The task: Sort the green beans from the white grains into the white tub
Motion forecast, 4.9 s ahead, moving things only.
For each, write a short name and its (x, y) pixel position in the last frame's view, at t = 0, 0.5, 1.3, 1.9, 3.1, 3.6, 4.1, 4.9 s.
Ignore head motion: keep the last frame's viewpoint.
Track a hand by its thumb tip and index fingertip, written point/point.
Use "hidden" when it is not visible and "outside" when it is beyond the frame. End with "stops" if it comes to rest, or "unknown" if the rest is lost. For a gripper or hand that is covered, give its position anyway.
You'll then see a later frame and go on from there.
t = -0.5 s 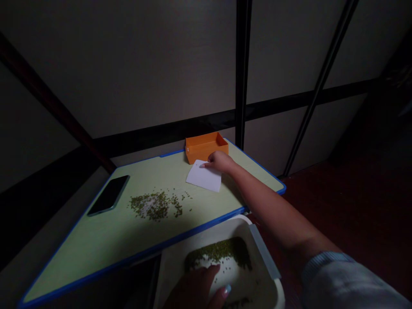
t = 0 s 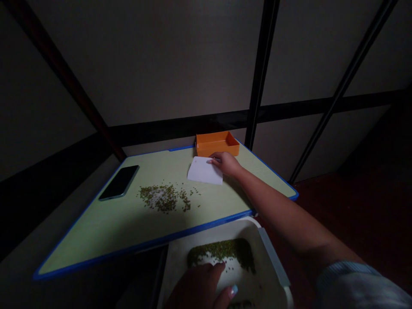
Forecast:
white plastic scraper: (205, 171) (196, 177) (201, 184) (207, 177) (212, 185) (214, 188) (216, 201) (217, 202)
right hand: (209, 161)/(208, 160) (200, 166)/(197, 163) (201, 169)/(199, 172) (209, 163)/(212, 164) (211, 170)/(215, 170) (211, 174)/(215, 173) (218, 190)/(217, 187) (220, 190)/(221, 189)

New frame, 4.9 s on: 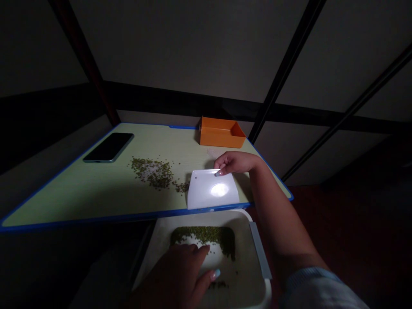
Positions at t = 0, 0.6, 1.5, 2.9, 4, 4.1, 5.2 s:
white plastic scraper: (212, 189) (208, 163) (210, 170) (220, 171) (219, 175) (219, 176) (218, 172)
left hand: (209, 276)/(211, 254) (209, 276)/(209, 259) (209, 275)/(210, 258) (208, 275)/(208, 262) (209, 276)/(209, 256) (208, 276)/(208, 261) (209, 276)/(208, 265)
right hand: (218, 178)/(219, 177) (216, 153)/(219, 156) (215, 161)/(219, 162) (222, 161)/(225, 162) (221, 165)/(224, 166) (221, 166)/(224, 167) (222, 164)/(225, 164)

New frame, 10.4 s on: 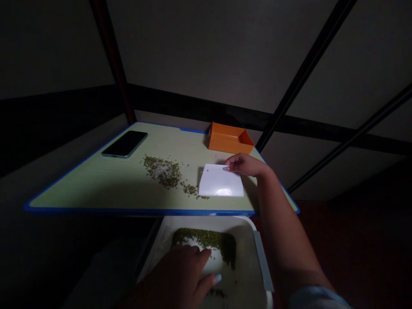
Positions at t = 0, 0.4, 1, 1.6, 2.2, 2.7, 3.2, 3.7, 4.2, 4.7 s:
white plastic scraper: (221, 180) (223, 183) (218, 191) (215, 174) (219, 181) (222, 179) (219, 183) (225, 183) (223, 182) (221, 184)
right hand: (224, 171)/(227, 173) (226, 174)/(229, 175) (221, 182)/(226, 181) (222, 166)/(229, 168) (223, 172)/(228, 172) (225, 169)/(229, 170) (222, 172)/(225, 173) (225, 172)/(229, 173) (224, 172)/(229, 173) (222, 174)/(226, 175)

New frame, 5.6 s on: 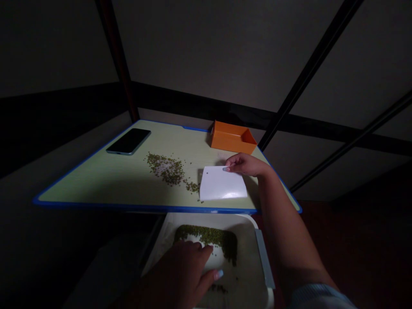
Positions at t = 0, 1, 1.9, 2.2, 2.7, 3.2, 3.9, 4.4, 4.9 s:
white plastic scraper: (223, 183) (218, 183) (217, 189) (216, 176) (218, 185) (218, 188) (219, 177) (209, 174) (228, 148)
right hand: (224, 172)/(228, 174) (221, 173)/(225, 174) (222, 180)/(227, 180) (224, 168)/(228, 170) (223, 177)/(227, 176) (223, 180)/(228, 178) (226, 166)/(230, 169) (214, 167)/(223, 168) (238, 139)/(240, 147)

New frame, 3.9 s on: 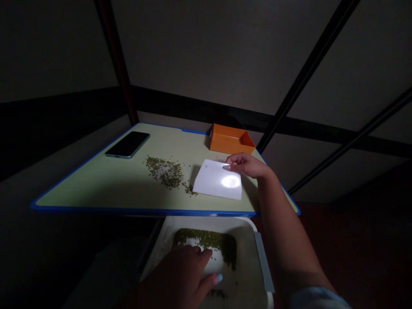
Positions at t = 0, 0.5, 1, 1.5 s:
white plastic scraper: (218, 180) (208, 176) (226, 151) (222, 159)
right hand: (224, 169)/(229, 171) (213, 170)/(222, 171) (236, 142)/(238, 150) (229, 145)/(233, 154)

